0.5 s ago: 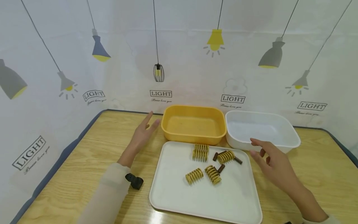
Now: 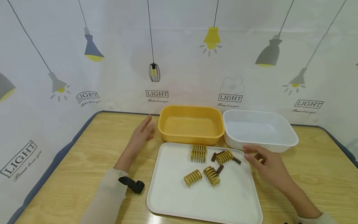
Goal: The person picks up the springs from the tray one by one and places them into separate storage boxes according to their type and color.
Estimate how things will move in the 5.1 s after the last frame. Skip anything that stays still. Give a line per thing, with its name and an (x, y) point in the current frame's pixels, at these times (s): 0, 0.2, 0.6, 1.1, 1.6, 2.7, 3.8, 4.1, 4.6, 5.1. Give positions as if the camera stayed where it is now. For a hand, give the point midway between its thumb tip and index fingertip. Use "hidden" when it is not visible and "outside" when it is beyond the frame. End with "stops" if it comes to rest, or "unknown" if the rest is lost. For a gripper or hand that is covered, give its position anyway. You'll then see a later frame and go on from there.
small brown spring: (237, 161) (237, 161) (237, 161) (237, 161) (237, 161) (237, 160) (240, 158) (238, 152) (228, 144) (226, 136)
left hand: (154, 118) (153, 120) (158, 121) (162, 121) (163, 120) (165, 121) stops
right hand: (241, 149) (241, 151) (239, 154) (235, 158) (234, 159) (232, 157) (236, 157) (234, 151) (226, 144) (223, 138)

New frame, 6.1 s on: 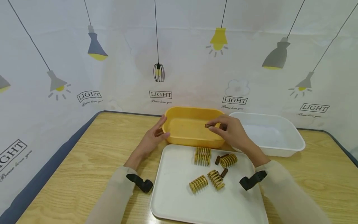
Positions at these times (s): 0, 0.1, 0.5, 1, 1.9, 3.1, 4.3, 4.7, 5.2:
small brown spring: (209, 126) (207, 125) (197, 122) (189, 118) (184, 116) (185, 123) (186, 120) stops
right hand: (207, 127) (205, 126) (196, 123) (188, 120) (183, 117) (185, 124) (191, 119) (189, 116) (207, 131)

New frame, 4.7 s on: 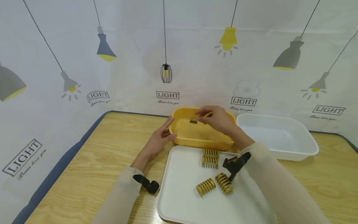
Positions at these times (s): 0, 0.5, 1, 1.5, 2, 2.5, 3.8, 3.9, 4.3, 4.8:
right hand: (196, 117) (215, 133) (235, 150) (238, 157) (234, 159) (234, 161) (236, 165) stops

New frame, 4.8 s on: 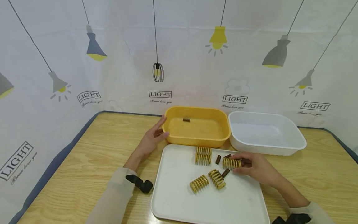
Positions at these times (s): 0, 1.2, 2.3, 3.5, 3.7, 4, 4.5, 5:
large yellow spring: (232, 164) (246, 148) (252, 132) (247, 126) (246, 126) (243, 127) (242, 129) (241, 130)
right hand: (229, 162) (242, 147) (249, 132) (243, 126) (242, 126) (239, 127) (239, 129) (238, 130)

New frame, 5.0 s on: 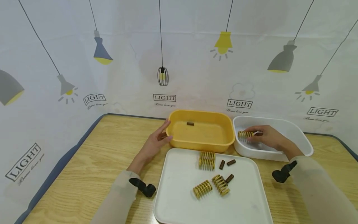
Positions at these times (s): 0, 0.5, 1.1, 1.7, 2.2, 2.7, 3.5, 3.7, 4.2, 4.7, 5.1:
right hand: (242, 135) (241, 135) (242, 134) (242, 132) (243, 131) (246, 128) (251, 130) (245, 139) (230, 164) (227, 170) (228, 172)

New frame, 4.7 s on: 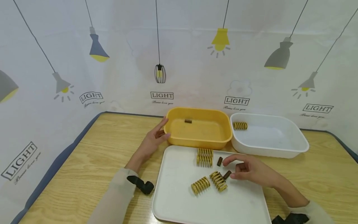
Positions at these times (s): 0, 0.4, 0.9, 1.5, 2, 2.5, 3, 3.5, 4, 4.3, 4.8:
small brown spring: (227, 175) (227, 175) (227, 175) (230, 178) (231, 177) (231, 177) (231, 176) (229, 161) (219, 138) (215, 133) (209, 129)
right hand: (225, 167) (225, 169) (225, 172) (225, 174) (225, 174) (227, 176) (227, 175) (225, 160) (216, 140) (212, 135) (207, 131)

